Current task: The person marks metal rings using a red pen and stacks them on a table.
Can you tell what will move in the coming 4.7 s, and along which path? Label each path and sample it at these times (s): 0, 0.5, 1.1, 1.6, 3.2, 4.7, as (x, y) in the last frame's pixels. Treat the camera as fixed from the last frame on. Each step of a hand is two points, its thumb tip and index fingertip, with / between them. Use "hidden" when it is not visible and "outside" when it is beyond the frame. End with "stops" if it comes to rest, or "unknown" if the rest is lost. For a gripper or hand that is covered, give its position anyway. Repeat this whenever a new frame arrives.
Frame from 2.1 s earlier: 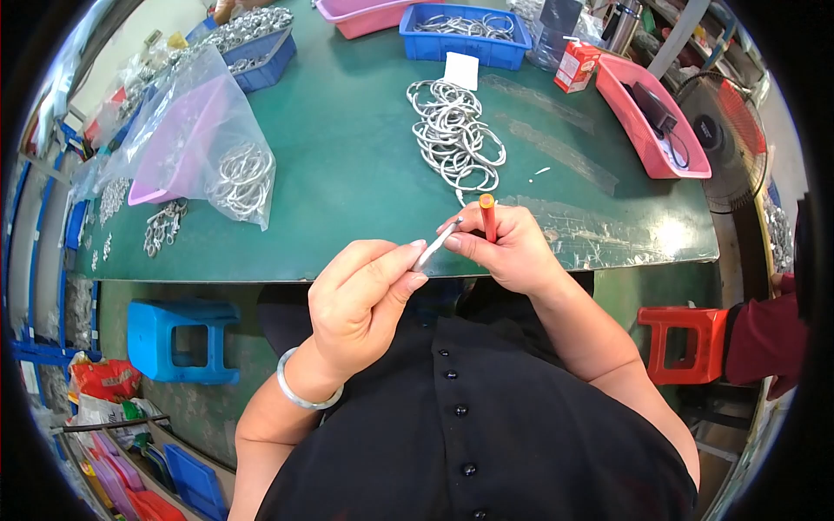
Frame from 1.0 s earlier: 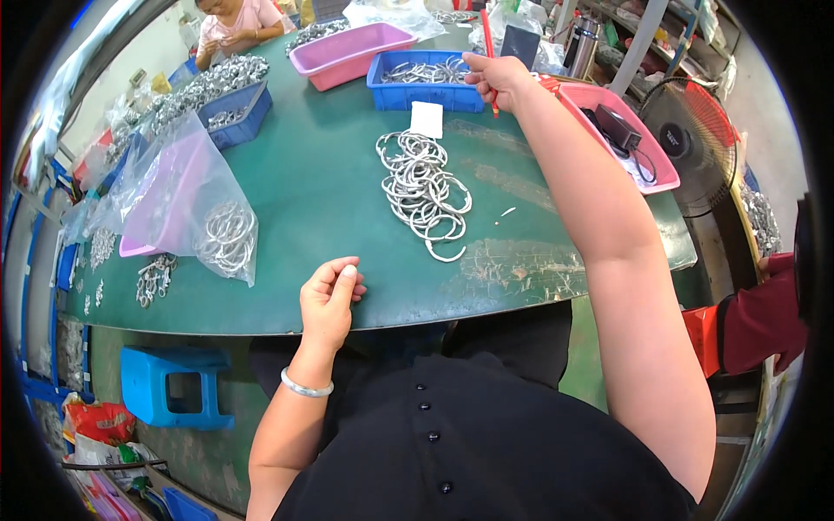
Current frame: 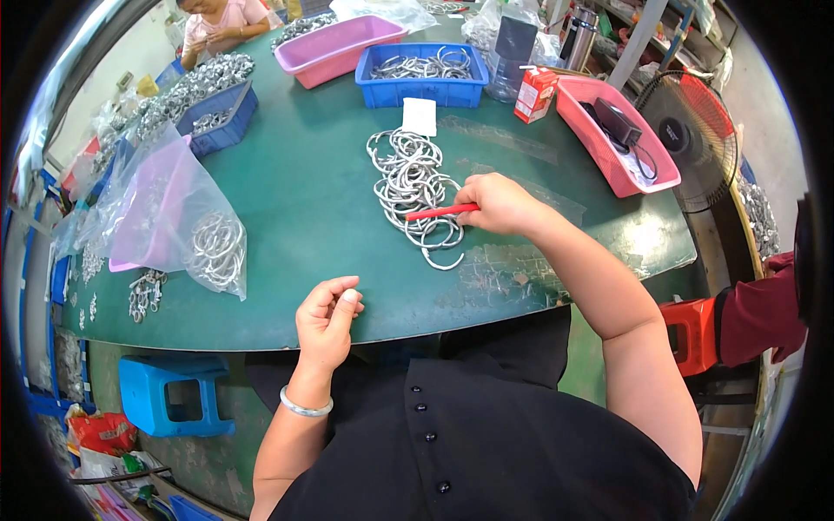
red marking pencil: (446, 211) (505, 134) (451, 216) (444, 228) (433, 345) (440, 255)
open silver metal ring: (447, 195) (466, 176) (376, 270) (368, 271) (352, 305) (364, 285)
left hand: (350, 291)/(355, 279) (351, 291)/(356, 279) (354, 292)/(367, 275) (340, 288)/(357, 280) (345, 300)/(354, 281) (360, 299)/(369, 300)
right hand: (465, 223)/(463, 212) (483, 165)/(481, 164) (419, 238)/(410, 243) (414, 245)/(405, 257) (395, 320)/(394, 308) (408, 279)/(405, 288)

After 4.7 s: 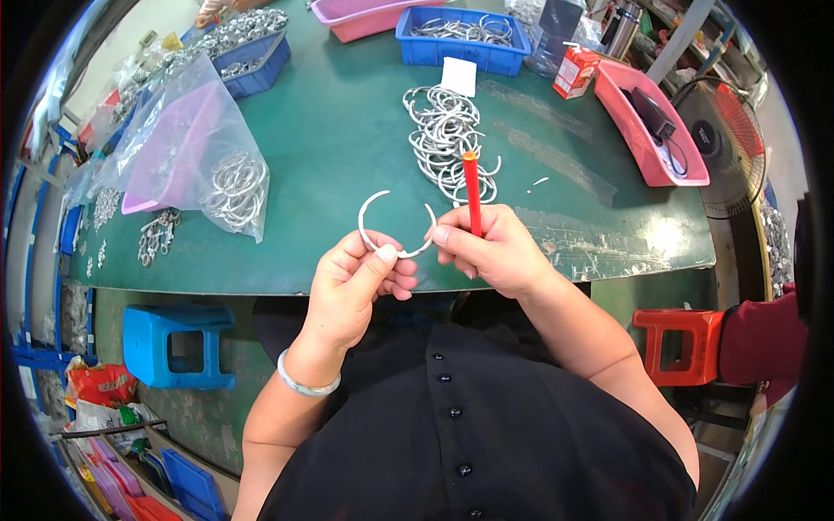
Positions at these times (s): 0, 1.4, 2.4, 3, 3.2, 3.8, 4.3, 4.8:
red marking pencil: (474, 208) (518, 253) (519, 252) (502, 255) (504, 245) (506, 245) (508, 252) (476, 296)
open silver metal ring: (396, 225) (390, 237) hidden (390, 238) (391, 232) (400, 234) (401, 235) (386, 260)
right hand: (439, 229)/(434, 239) (437, 261)/(454, 259) (435, 263)/(448, 255) (443, 226)/(437, 211) (434, 231)/(430, 218) (435, 231)/(436, 215) (438, 233)/(440, 215) (428, 282)/(426, 260)

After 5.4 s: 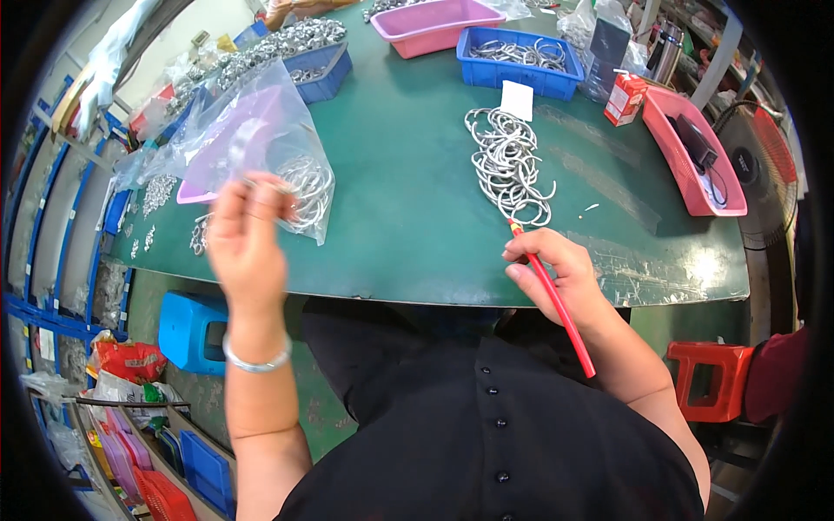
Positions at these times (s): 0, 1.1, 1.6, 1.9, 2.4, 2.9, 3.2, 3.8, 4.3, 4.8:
red marking pencil: (551, 294) (527, 253) (567, 221) (597, 199) (616, 221) (566, 274) (558, 271) (554, 274) (546, 289) (535, 299)
open silver metal ring: hidden hidden (535, 193) (538, 183) (539, 177) (479, 234) (472, 240) (468, 253) (462, 258) (475, 274)
left hand: (266, 186)/(276, 184) (411, 259)/(410, 247) (429, 273)/(429, 264) (437, 274)/(437, 266) (458, 274)/(463, 258) (453, 258)/(467, 257) (437, 256)/(455, 264) (429, 260)/(446, 272) (421, 261)/(436, 268) (443, 289)/(446, 283)
right hand: (512, 272)/(513, 249) (532, 227)/(523, 214) (542, 189)/(547, 175) (552, 178)/(556, 162) (566, 191)/(573, 165) (511, 244)/(520, 221) (510, 241)/(517, 219) (505, 247)/(512, 229) (500, 262)/(507, 240) (501, 268)/(510, 246)

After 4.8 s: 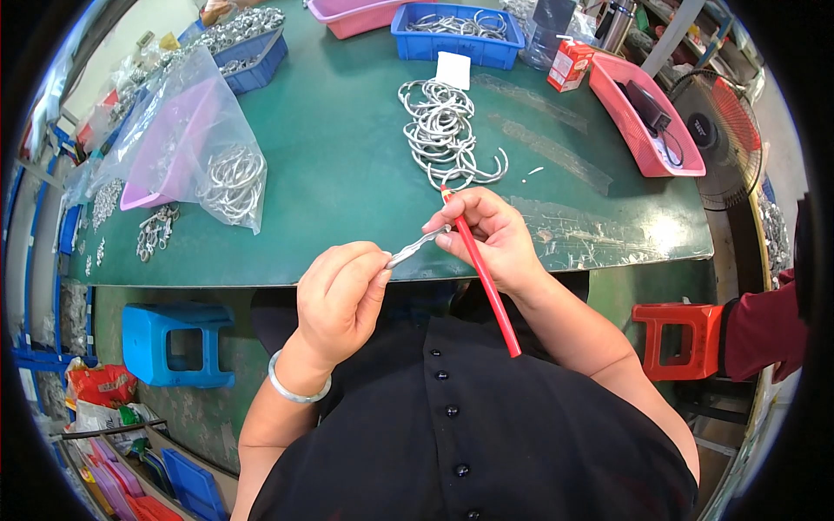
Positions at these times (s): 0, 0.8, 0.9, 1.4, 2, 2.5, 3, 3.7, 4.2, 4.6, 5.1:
red marking pencil: (481, 268) (458, 296) (456, 296) (471, 276) (501, 249) (495, 251) (499, 238) (501, 246) stops
open silver metal ring: (413, 246) (390, 248) (390, 248) (394, 232) (398, 225) (397, 230) stops
left hand: (379, 264)/(381, 258) (370, 252)/(382, 240) (375, 250)/(389, 239) (376, 253)/(390, 237) (372, 249)/(386, 242) (361, 243)/(382, 248) (354, 238)/(385, 246) (354, 240)/(383, 245) (353, 240)/(377, 244) (353, 239)/(379, 247) (351, 234)/(376, 245)
right hand: (442, 238)/(449, 214) (423, 268)/(427, 245) (419, 269)/(421, 242) (427, 242)/(434, 218) (440, 221)/(444, 205) (437, 225)/(440, 213) (436, 221)/(439, 212) (436, 228)/(439, 217) (432, 238)/(437, 221) stops

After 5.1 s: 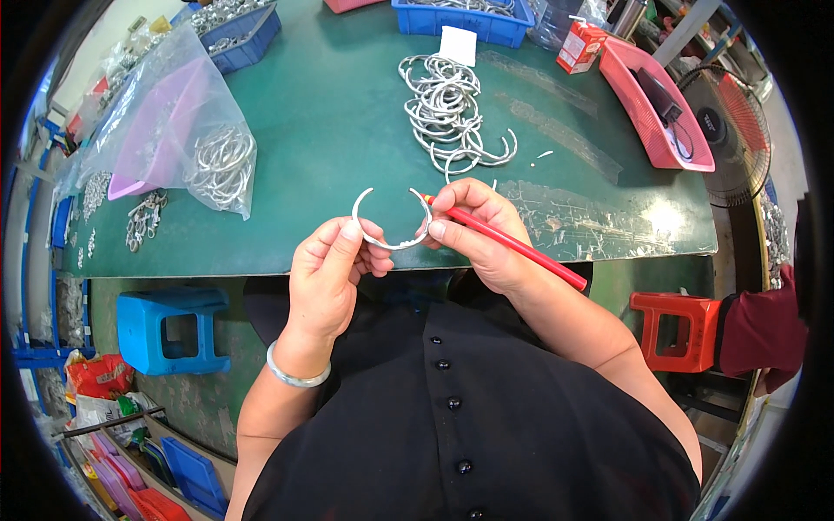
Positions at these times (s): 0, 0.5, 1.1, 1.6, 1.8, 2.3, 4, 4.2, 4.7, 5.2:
red marking pencil: (506, 241) (505, 240) (495, 254) (497, 254) (498, 247) (516, 231) (501, 254) (501, 256) (501, 245) (477, 244)
open silver metal ring: (392, 219) (397, 218) (389, 214) (391, 215) (389, 212) (397, 235) (401, 246) (399, 246) (427, 265) (431, 271)
left hand: (346, 220)/(374, 232) (361, 226)/(382, 232) (367, 226)/(384, 231) (368, 228)/(386, 232) (367, 224)/(383, 225) (359, 239)/(361, 218) (362, 244)/(376, 226) (360, 241)/(376, 227) (395, 273)/(410, 272) (408, 285)/(425, 285)
right hand: (434, 225)/(440, 209) (435, 222)/(442, 203) (429, 235)/(434, 210) (429, 231)/(437, 205) (431, 222)/(438, 200) (450, 218)/(453, 190) (439, 235)/(449, 202) (437, 237)/(445, 206) (441, 226)/(442, 200) (418, 237)/(409, 217)

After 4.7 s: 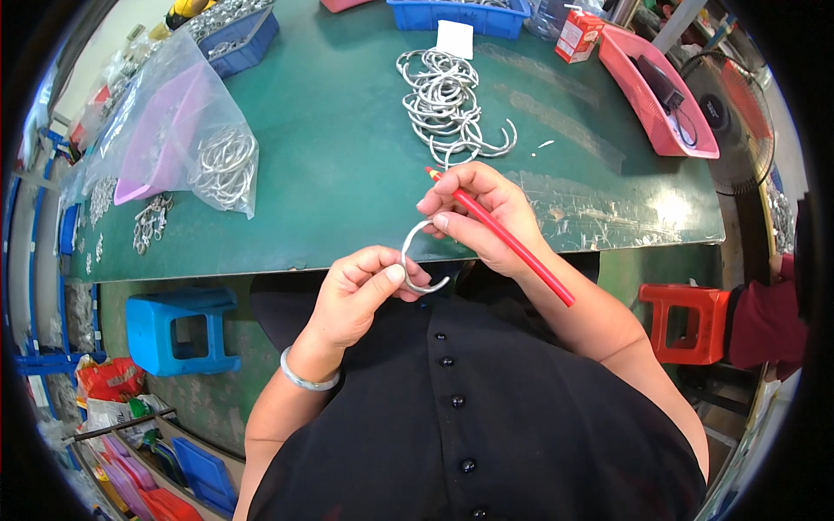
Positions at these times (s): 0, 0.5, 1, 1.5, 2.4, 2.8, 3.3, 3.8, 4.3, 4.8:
red marking pencil: (500, 234) (477, 234) (473, 240) (468, 250) (488, 223) (494, 236) (493, 236) (491, 229) (494, 233) (525, 228)
open silver metal ring: (427, 257) (431, 263) (433, 260) (432, 260) (427, 248) (396, 222) (407, 242) (408, 241) (401, 232) (392, 226)
left hand: (396, 266)/(411, 265) (410, 277)/(427, 277) (409, 273)/(429, 274) (406, 268)/(426, 262) (401, 264)/(416, 260) (380, 250)/(394, 238) (366, 241)/(384, 241) (371, 245)/(386, 251) (372, 247)/(383, 248) (362, 245)/(373, 243)
right hand: (440, 218)/(439, 191) (417, 228)/(407, 209) (413, 230)/(404, 213) (412, 232)/(405, 215) (419, 208)/(402, 194) (435, 220)/(426, 191) (429, 221)/(413, 202) (428, 213)/(412, 198) (430, 214)/(416, 192) (461, 206)/(444, 188)

